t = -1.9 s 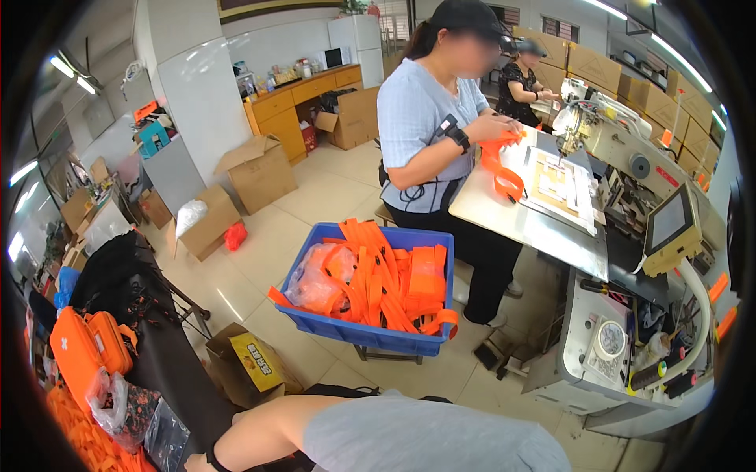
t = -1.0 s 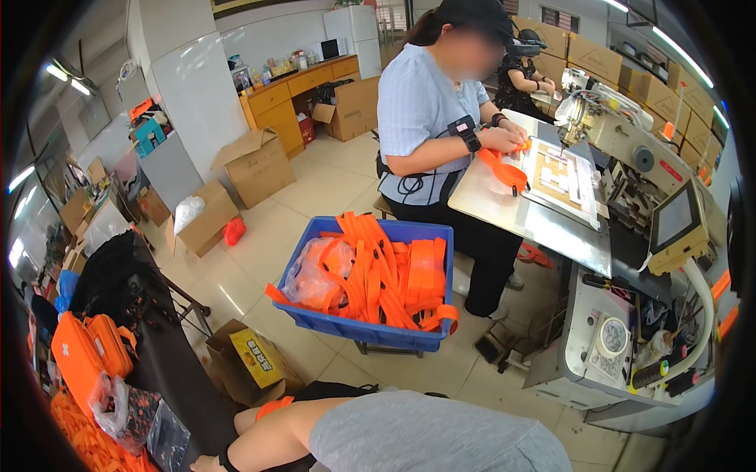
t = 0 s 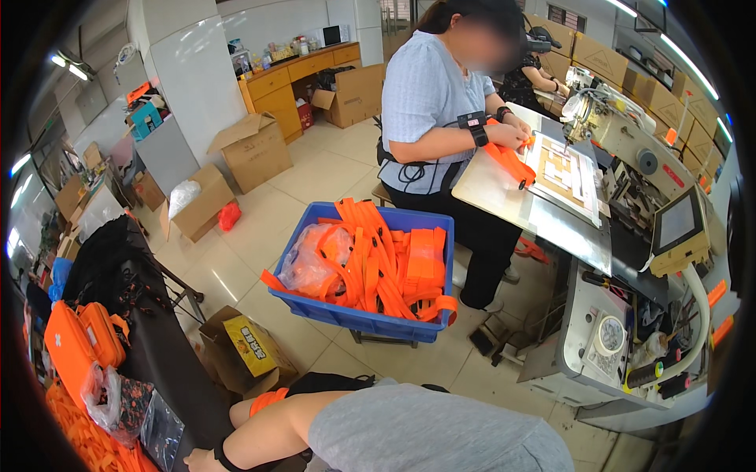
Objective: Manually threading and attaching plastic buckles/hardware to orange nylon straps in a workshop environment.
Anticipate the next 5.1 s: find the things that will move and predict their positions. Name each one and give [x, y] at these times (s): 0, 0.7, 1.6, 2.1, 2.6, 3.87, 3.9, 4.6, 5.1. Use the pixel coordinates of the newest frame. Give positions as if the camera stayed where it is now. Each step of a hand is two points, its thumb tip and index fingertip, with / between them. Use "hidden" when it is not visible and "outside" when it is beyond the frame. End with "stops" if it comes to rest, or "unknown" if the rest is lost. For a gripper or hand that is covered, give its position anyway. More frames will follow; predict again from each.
long orange zipper tape: hidden hidden hidden [133, 393] [137, 362] outside outside outside outside
left hand: outside outside outside outside outside [177, 459]/[163, 455] [178, 458]/[165, 454] [180, 461]/[172, 456] [174, 453]/[168, 451]
right hand: outside outside [144, 468]/[142, 464] [112, 308]/[114, 319] [142, 258]/[142, 265] [164, 446]/[166, 447] [166, 449]/[168, 449] [177, 453]/[176, 451] [165, 440]/[172, 446]

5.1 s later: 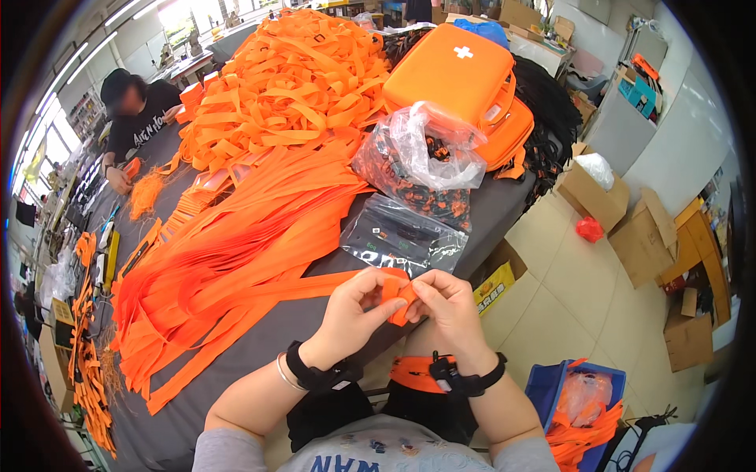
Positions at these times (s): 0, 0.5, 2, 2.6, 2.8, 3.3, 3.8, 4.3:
zipper slider with black pull tab: hidden hidden [414, 296] [413, 308] [431, 298] [431, 296] [438, 295] [431, 301]
left hand: [401, 298]/[403, 288] [414, 311]/[411, 312] [405, 297]/[406, 293] [406, 303]/[410, 302] [413, 307]/[418, 308] [413, 310]/[421, 302] [417, 316]/[416, 317] [418, 319]/[414, 321]
right hand: [419, 283]/[410, 291] [446, 150]/[449, 147] [412, 306]/[411, 282] [416, 311]/[415, 299] [427, 306]/[427, 298] [431, 303]/[431, 295] [436, 306]/[440, 295] [433, 310]/[434, 298]

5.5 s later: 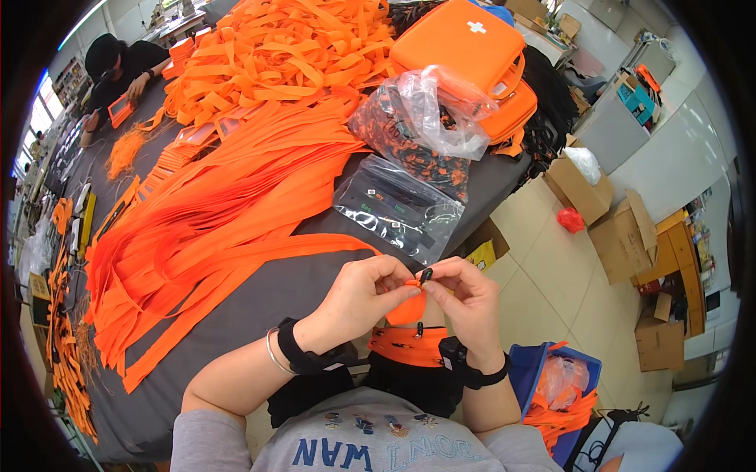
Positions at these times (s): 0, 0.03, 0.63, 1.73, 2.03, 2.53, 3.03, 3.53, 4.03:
zipper slider with black pull tab: [424, 276] [424, 276] [415, 256] [419, 262] [426, 268] [429, 298] [422, 297] stops
left hand: [410, 292]/[406, 282] [409, 291]/[407, 280] [408, 279]/[409, 269] [407, 282]/[413, 268] [408, 287]/[417, 274] [412, 300]/[422, 276] [407, 296]/[416, 286] stops
right hand: [426, 286]/[429, 274] [426, 286]/[429, 274] [437, 271]/[438, 267] [425, 288]/[424, 288] [423, 290]/[425, 290] [422, 298]/[426, 286] [415, 302]/[422, 285] stops

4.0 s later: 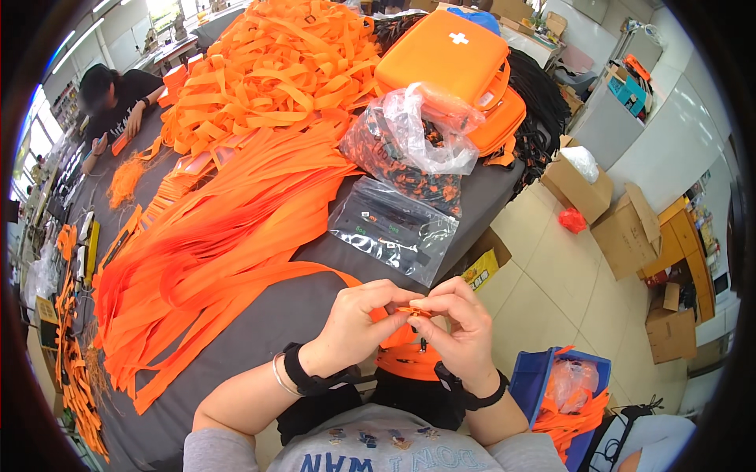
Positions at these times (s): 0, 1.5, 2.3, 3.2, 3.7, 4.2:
zipper slider with black pull tab: [416, 316] [417, 320] [421, 316] [425, 315] [425, 318] [421, 331]
left hand: [405, 316]/[413, 304] [408, 318]/[407, 315] [409, 321]/[416, 319] [410, 315]/[416, 307] [409, 319]/[411, 313] [408, 321]/[431, 305]
right hand: [412, 321]/[414, 305] [415, 308]/[414, 301] [428, 298]/[422, 289] [422, 322]/[424, 305] stops

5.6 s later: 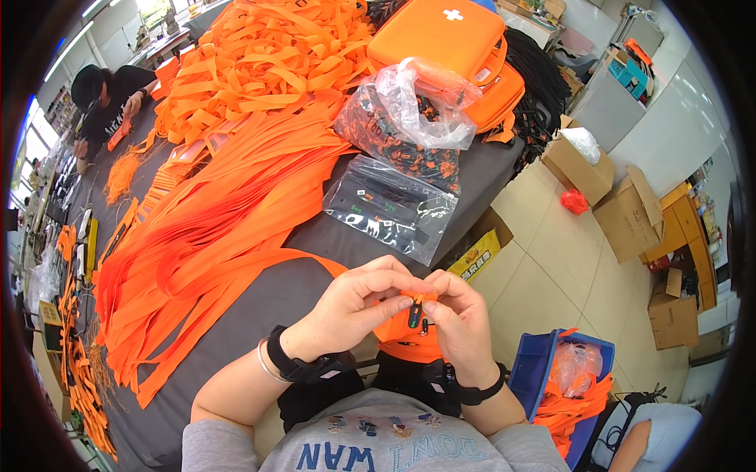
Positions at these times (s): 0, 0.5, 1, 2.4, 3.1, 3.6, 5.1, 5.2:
left hand: [405, 303]/[427, 289] [407, 312]/[420, 295] [402, 309]/[416, 297] [409, 304]/[417, 294] [410, 306]/[417, 298] [409, 307]/[418, 299] [408, 307]/[411, 300] [414, 309]/[418, 305]
right hand: [423, 305]/[424, 304] [422, 310]/[428, 298] [415, 315]/[420, 300] [419, 304]/[421, 290] [417, 311]/[423, 298] [418, 312]/[422, 300] [419, 303]/[421, 291] [423, 295]/[423, 285]

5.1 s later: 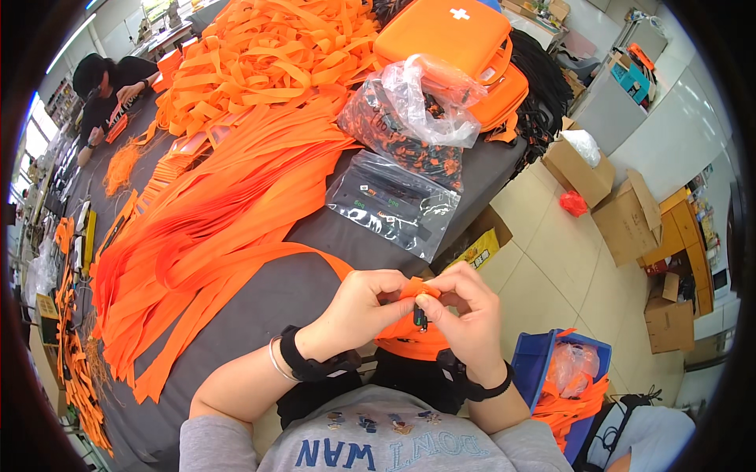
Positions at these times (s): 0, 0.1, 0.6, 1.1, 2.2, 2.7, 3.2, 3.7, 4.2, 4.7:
zipper slider with black pull tab: [419, 314] [423, 305] [428, 299] hidden [431, 301] [431, 306] [431, 295] [430, 285] [435, 280] [423, 299]
left hand: [411, 303]/[414, 296] [417, 305]/[421, 301] [417, 298]/[423, 293] [416, 302]/[424, 293] [414, 302]/[419, 292] [420, 305]/[422, 293] [416, 304]/[416, 301] [417, 291]/[425, 291] [413, 286]/[419, 288] [415, 293]/[425, 289]
right hand: [423, 299]/[424, 286] [426, 291]/[427, 281] [427, 288]/[423, 280] [427, 296]/[428, 285] [423, 306]/[428, 292] [425, 304]/[430, 287] [423, 301]/[426, 286] [435, 283]/[423, 279] [431, 289]/[441, 275] [434, 296]/[441, 278]

